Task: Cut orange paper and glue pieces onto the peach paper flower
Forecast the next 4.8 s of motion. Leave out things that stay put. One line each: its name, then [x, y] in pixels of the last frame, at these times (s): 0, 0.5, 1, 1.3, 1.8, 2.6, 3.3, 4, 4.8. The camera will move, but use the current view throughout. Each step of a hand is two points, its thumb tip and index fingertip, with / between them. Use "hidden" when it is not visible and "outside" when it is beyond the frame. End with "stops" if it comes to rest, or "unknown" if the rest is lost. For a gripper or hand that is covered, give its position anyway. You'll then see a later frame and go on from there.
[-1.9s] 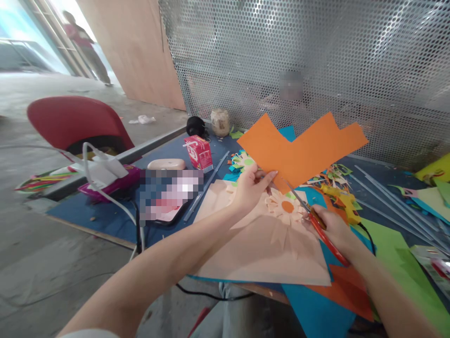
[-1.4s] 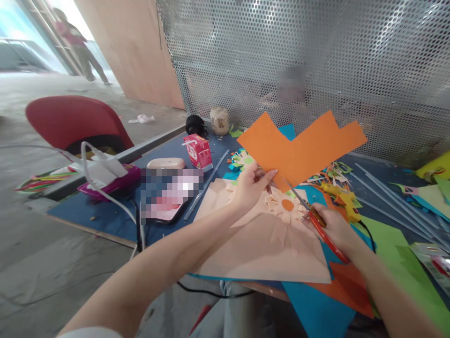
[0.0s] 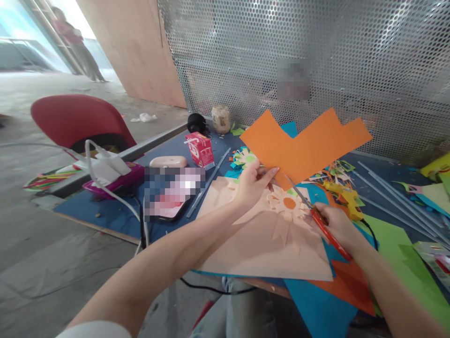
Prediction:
notched orange paper sheet: [297, 152] [298, 153] [296, 152] [303, 155] [300, 155] [304, 156] [305, 158] [299, 162] [282, 165]
left hand: [279, 169]/[274, 165] [280, 169]/[274, 165] [279, 170]/[273, 168] [282, 172]/[277, 169] [283, 173]/[277, 169] [284, 175]/[278, 170] [288, 178]/[280, 174] [289, 180]/[283, 176] [290, 183]/[285, 180]

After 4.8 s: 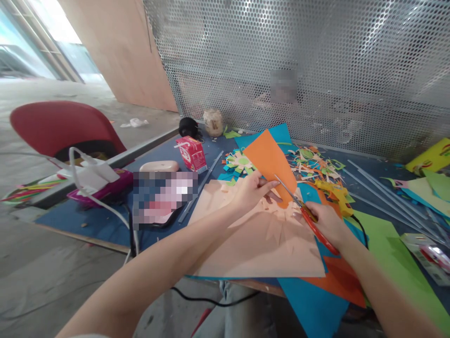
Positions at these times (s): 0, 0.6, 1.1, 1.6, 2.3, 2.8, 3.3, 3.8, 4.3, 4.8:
notched orange paper sheet: [273, 165] [271, 168] [268, 173] [273, 175] [276, 177] [277, 177] [277, 177] [279, 178] [284, 179] [275, 177]
left hand: [281, 183]/[277, 180] [284, 186]/[279, 184] [263, 162]/[262, 158] [270, 168]/[266, 160] [269, 168]/[266, 162] [270, 170]/[268, 162] [270, 171]/[268, 163] [271, 171]/[267, 162] [271, 172]/[269, 164] [260, 161]/[261, 159]

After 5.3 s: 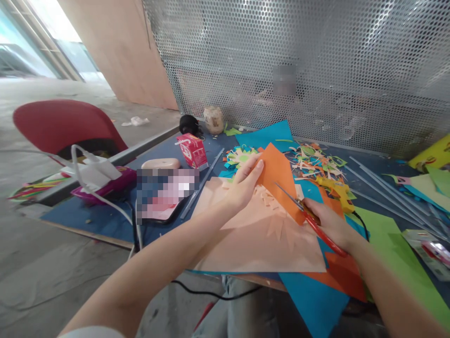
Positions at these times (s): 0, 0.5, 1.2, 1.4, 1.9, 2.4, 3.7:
notched orange paper sheet: [279, 177] [283, 179] [293, 178] [288, 178] stops
left hand: [263, 162]/[269, 154] [264, 166]/[276, 161] [264, 165]/[272, 165] [263, 165]/[268, 164] [263, 167]/[270, 164] [267, 169]/[275, 164] [274, 173]/[274, 178]
right hand: [301, 219]/[304, 218] [302, 220]/[301, 217] [295, 218]/[296, 214] [295, 218]/[297, 217] [294, 218]/[302, 220] [292, 218]/[302, 221] [295, 212]/[309, 217]

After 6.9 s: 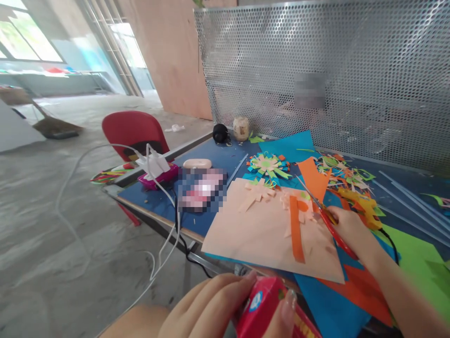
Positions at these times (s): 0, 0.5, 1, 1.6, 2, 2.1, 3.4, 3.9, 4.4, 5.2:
red-handled scissors: [324, 213] [328, 209] [335, 208] [310, 211] [313, 210] [317, 209] [332, 201] [339, 199] [331, 205] [318, 164]
notched orange paper sheet: [314, 180] [326, 179] [297, 198] [297, 198] [297, 198] [297, 198] [313, 188] [318, 188] [312, 188] [297, 148]
pink drink carton: hidden hidden [304, 295] [229, 147] [224, 149] stops
right hand: [318, 214]/[322, 221] [322, 210]/[327, 214] [327, 207]/[333, 203] [312, 217]/[314, 212] [314, 215]/[315, 209] [316, 213]/[316, 206] [327, 203]/[330, 196] [325, 200]/[330, 196] [315, 208]/[321, 204] [310, 162]/[312, 159]

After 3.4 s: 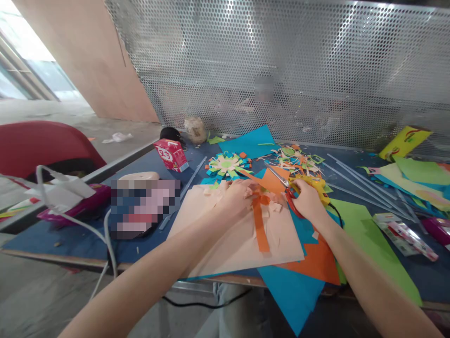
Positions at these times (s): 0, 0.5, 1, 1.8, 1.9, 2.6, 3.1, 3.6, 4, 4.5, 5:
red-handled scissors: [289, 189] [294, 186] [287, 193] [273, 156] [273, 155] [311, 182] [309, 181] [306, 172] [286, 193] [287, 188] [282, 193]
notched orange paper sheet: [268, 181] [271, 181] [263, 182] [241, 144] [245, 151] [248, 163] stops
orange paper strip: [260, 225] [260, 225] [260, 225] [260, 225] [249, 226] [253, 216] [255, 211] [257, 203] [267, 198] [268, 189] [265, 196]
right hand: [285, 192]/[287, 185] [283, 189]/[287, 185] [274, 200]/[280, 194] [265, 156]/[268, 153] [270, 160]/[273, 154] [312, 184]/[320, 177] [308, 184]/[319, 180] [299, 176]/[306, 171] [271, 198]/[277, 192] [271, 194]/[280, 190] [267, 199]/[277, 193]

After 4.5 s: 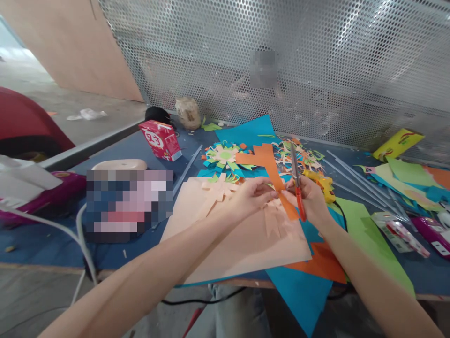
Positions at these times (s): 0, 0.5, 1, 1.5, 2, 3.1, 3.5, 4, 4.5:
red-handled scissors: [297, 186] [291, 190] [290, 194] [287, 194] stops
orange paper strip: [279, 186] [276, 194] [257, 144] [274, 157] [273, 157] [276, 157] [274, 157] [275, 157] [257, 173]
left hand: [281, 196]/[276, 186] [276, 195]/[278, 192] [242, 159]/[248, 152] [252, 167]/[252, 152] [254, 168]/[253, 159] [255, 170]/[254, 164] [255, 170]/[254, 165] [255, 171]/[254, 163] [255, 171]/[252, 158]
right hand: [280, 192]/[289, 187] [276, 196]/[285, 190] [276, 195]/[287, 195] [274, 198]/[283, 195] [274, 198]/[285, 199] [273, 198]/[285, 199] [273, 199]/[287, 200] [274, 199]/[286, 200] [274, 200]/[288, 203]

